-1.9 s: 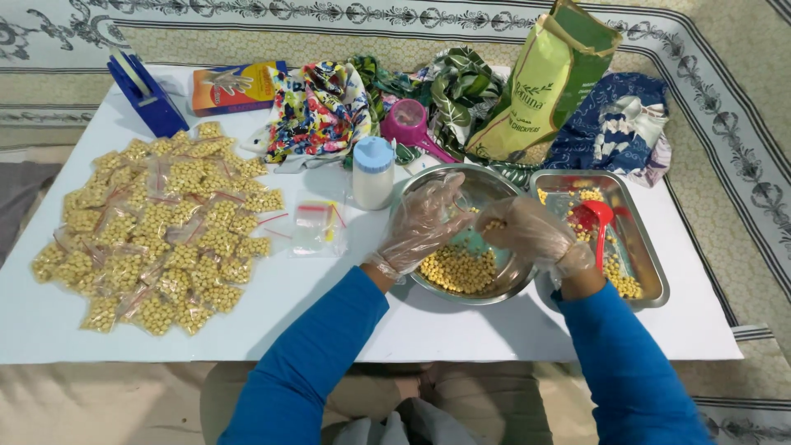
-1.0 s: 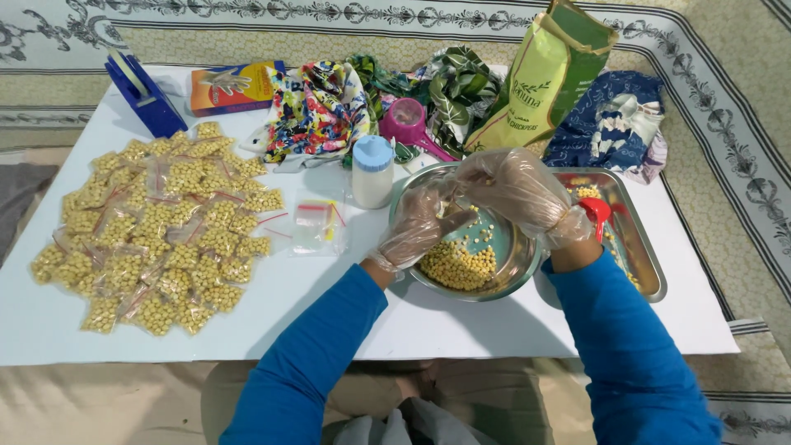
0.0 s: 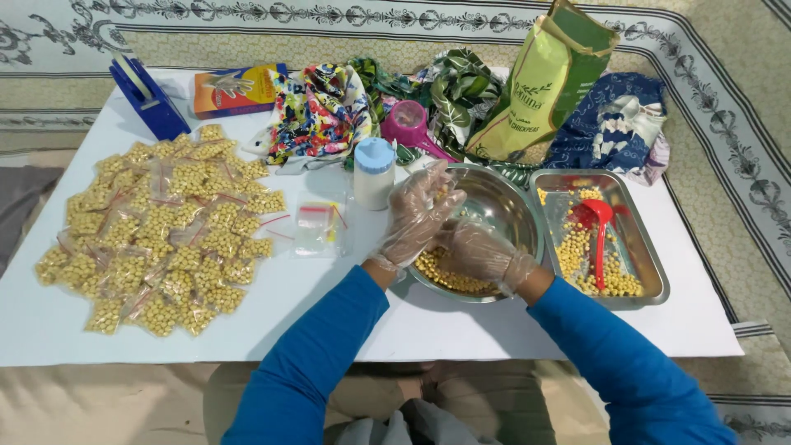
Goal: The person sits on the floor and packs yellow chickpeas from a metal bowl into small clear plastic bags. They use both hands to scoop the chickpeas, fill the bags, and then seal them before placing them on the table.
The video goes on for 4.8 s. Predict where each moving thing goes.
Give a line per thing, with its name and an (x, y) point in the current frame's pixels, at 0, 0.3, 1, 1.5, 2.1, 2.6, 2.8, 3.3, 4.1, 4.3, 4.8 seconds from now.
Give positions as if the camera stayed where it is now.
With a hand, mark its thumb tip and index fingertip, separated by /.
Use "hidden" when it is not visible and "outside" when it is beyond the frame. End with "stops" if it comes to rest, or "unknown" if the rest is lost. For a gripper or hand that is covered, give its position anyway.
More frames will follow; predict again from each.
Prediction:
small clear plastic zip bag: (440, 193) (445, 200) (450, 203) (450, 201) (461, 192) (463, 189) (460, 189) (456, 194) (445, 202) (444, 204) (450, 209)
left hand: (469, 194)/(449, 162) (472, 201)/(454, 163) (479, 208)/(461, 161) (465, 206)/(462, 156) (473, 199)/(470, 181) (479, 202)/(473, 184) (474, 198)/(468, 186) (476, 199)/(468, 185) (472, 204)/(460, 177) (473, 203)/(461, 178) (472, 210)/(467, 185)
right hand: (437, 266)/(432, 244) (466, 239)/(468, 228) (455, 193)/(448, 175) (440, 208)/(447, 201) (477, 191)/(476, 186) (486, 179)/(481, 183) (485, 177)/(489, 187) (479, 180)/(477, 185) (445, 228)/(450, 202) (456, 267)/(460, 238) (487, 219)/(481, 215)

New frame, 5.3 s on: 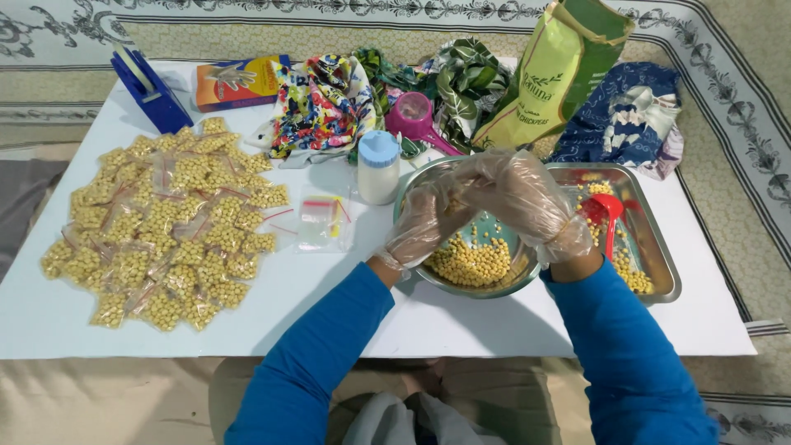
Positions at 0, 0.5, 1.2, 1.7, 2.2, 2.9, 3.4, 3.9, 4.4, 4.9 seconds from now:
small clear plastic zip bag: (455, 200) (454, 196) (454, 199) (454, 197) (465, 193) (461, 210) (462, 211) (462, 214) (463, 218) (477, 214)
left hand: (490, 206)/(467, 182) (473, 201)/(468, 171) (470, 202)/(471, 177) (494, 191)/(476, 171) (485, 199)/(475, 183) (474, 204)/(471, 205) (460, 200)/(467, 213) (474, 202)/(473, 204) (470, 196)/(471, 207) (467, 204)/(467, 199)
right hand: (462, 190)/(449, 178) (472, 189)/(464, 176) (486, 218)/(479, 208) (455, 188)/(451, 174) (480, 184)/(474, 174) (474, 208)/(475, 187) (472, 212)/(476, 191) (471, 208)/(474, 187) (475, 197)/(478, 181) (470, 206)/(482, 175)

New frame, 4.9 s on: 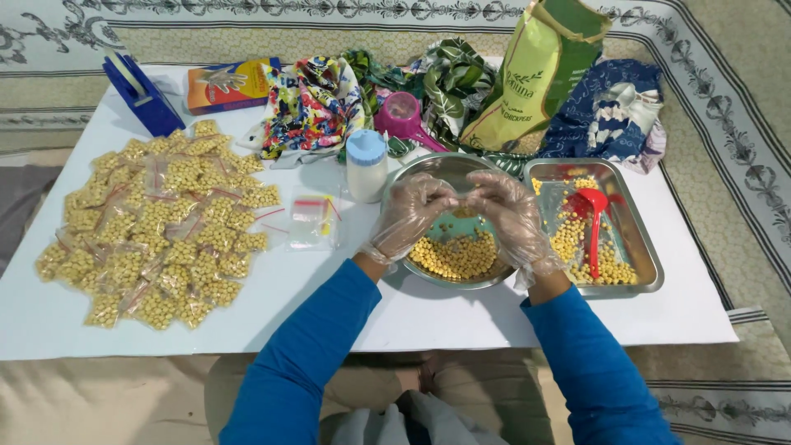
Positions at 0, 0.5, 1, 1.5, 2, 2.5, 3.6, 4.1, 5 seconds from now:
small clear plastic zip bag: (463, 208) (451, 225) (351, 259) (201, 296) (108, 240) (122, 237) hidden hidden hidden
small clear plastic zip bag: hidden hidden hidden hidden hidden hidden hidden (261, 215) (341, 217)
left hand: (454, 199)/(453, 194) (438, 207)/(440, 196) (339, 254)/(335, 253) (161, 311)/(140, 291) (133, 268)/(53, 237) (143, 263)/(94, 235) (251, 246)/(241, 238) (255, 246)/(236, 222) (332, 201)/(330, 203)
right hand: (456, 201)/(468, 170) (444, 220)/(447, 210) (350, 245)/(359, 238) (216, 276)/(217, 272) (119, 221)/(117, 220) (118, 217)/(118, 207) (238, 233)/(261, 215) (271, 201)/(279, 198) (359, 202)/(368, 176)

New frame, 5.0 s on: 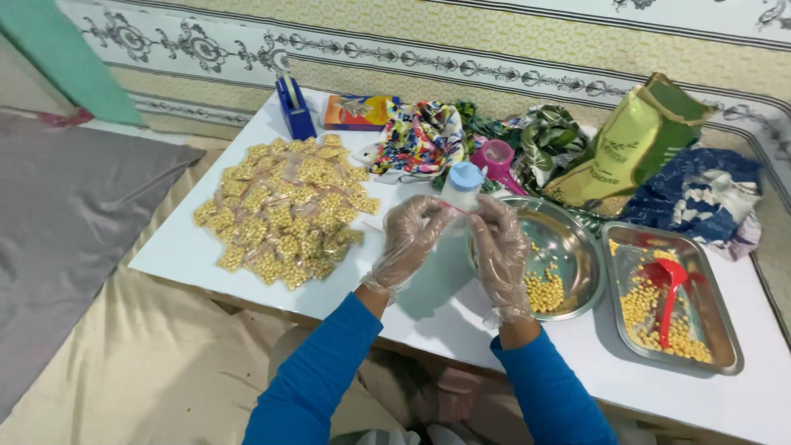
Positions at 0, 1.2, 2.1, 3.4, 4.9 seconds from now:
small clear plastic zip bag: (454, 222) (540, 219) (549, 225) (525, 223) (548, 224)
left hand: (454, 207)/(449, 209) (544, 230)/(541, 194) (546, 253)/(555, 224) (552, 227)/(545, 199) (570, 232)/(560, 209)
right hand: (471, 214)/(482, 197) (532, 210)/(537, 217) (535, 234)/(538, 202) (528, 286)/(522, 267) (558, 212)/(554, 198)

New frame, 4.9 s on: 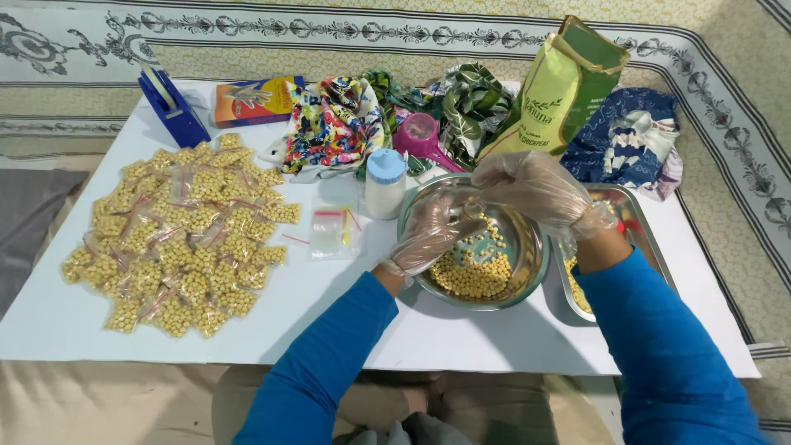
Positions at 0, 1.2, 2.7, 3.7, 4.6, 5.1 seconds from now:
small clear plastic zip bag: (470, 208) (454, 205) (460, 207) (467, 213) (470, 213) (474, 218)
left hand: (494, 215)/(481, 188) (472, 201)/(453, 169) (480, 212)/(470, 175) (483, 219)/(472, 179) (489, 211)/(478, 183) (499, 227)/(492, 187)
right hand: (476, 196)/(471, 179) (439, 286)/(439, 247) (481, 197)/(475, 188) (502, 230)/(493, 221) (484, 205)/(471, 196) (480, 212)/(480, 201)

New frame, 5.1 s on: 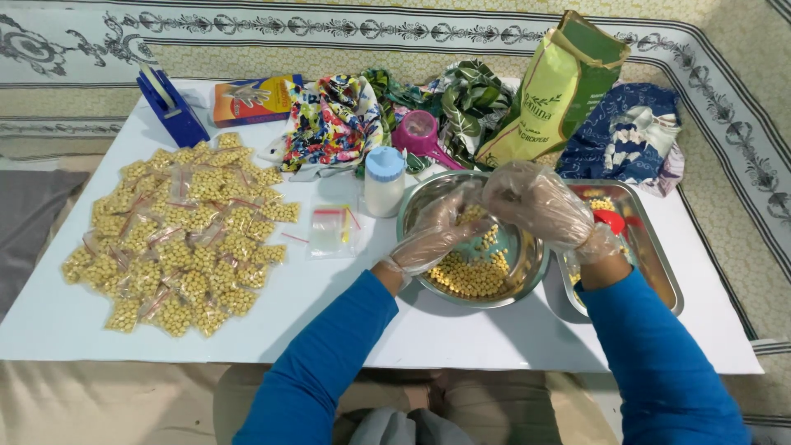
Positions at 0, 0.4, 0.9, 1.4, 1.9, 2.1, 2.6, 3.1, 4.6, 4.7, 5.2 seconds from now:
small clear plastic zip bag: (472, 214) (474, 211) (477, 214) (478, 215) (470, 226) (444, 240) (315, 289) (233, 298) (197, 289) hidden hidden
left hand: (497, 223)/(490, 183) (495, 227)/(493, 217) (496, 219)/(494, 212) (480, 196)/(484, 199) (475, 207)/(471, 204) (439, 215)/(439, 212) (303, 276)/(305, 277) (204, 305)/(213, 309) (177, 280)/(145, 263) (202, 270)/(172, 250) (270, 229)/(266, 223)
right hand: (478, 208)/(478, 197) (485, 210)/(484, 207) (482, 206)/(486, 195) (485, 205)/(480, 182) (468, 212)/(468, 200) (440, 218)/(442, 209) (322, 262)/(325, 253) (233, 267)/(238, 264) (264, 237)/(264, 224) (273, 240)/(284, 220) (285, 230)/(300, 224)

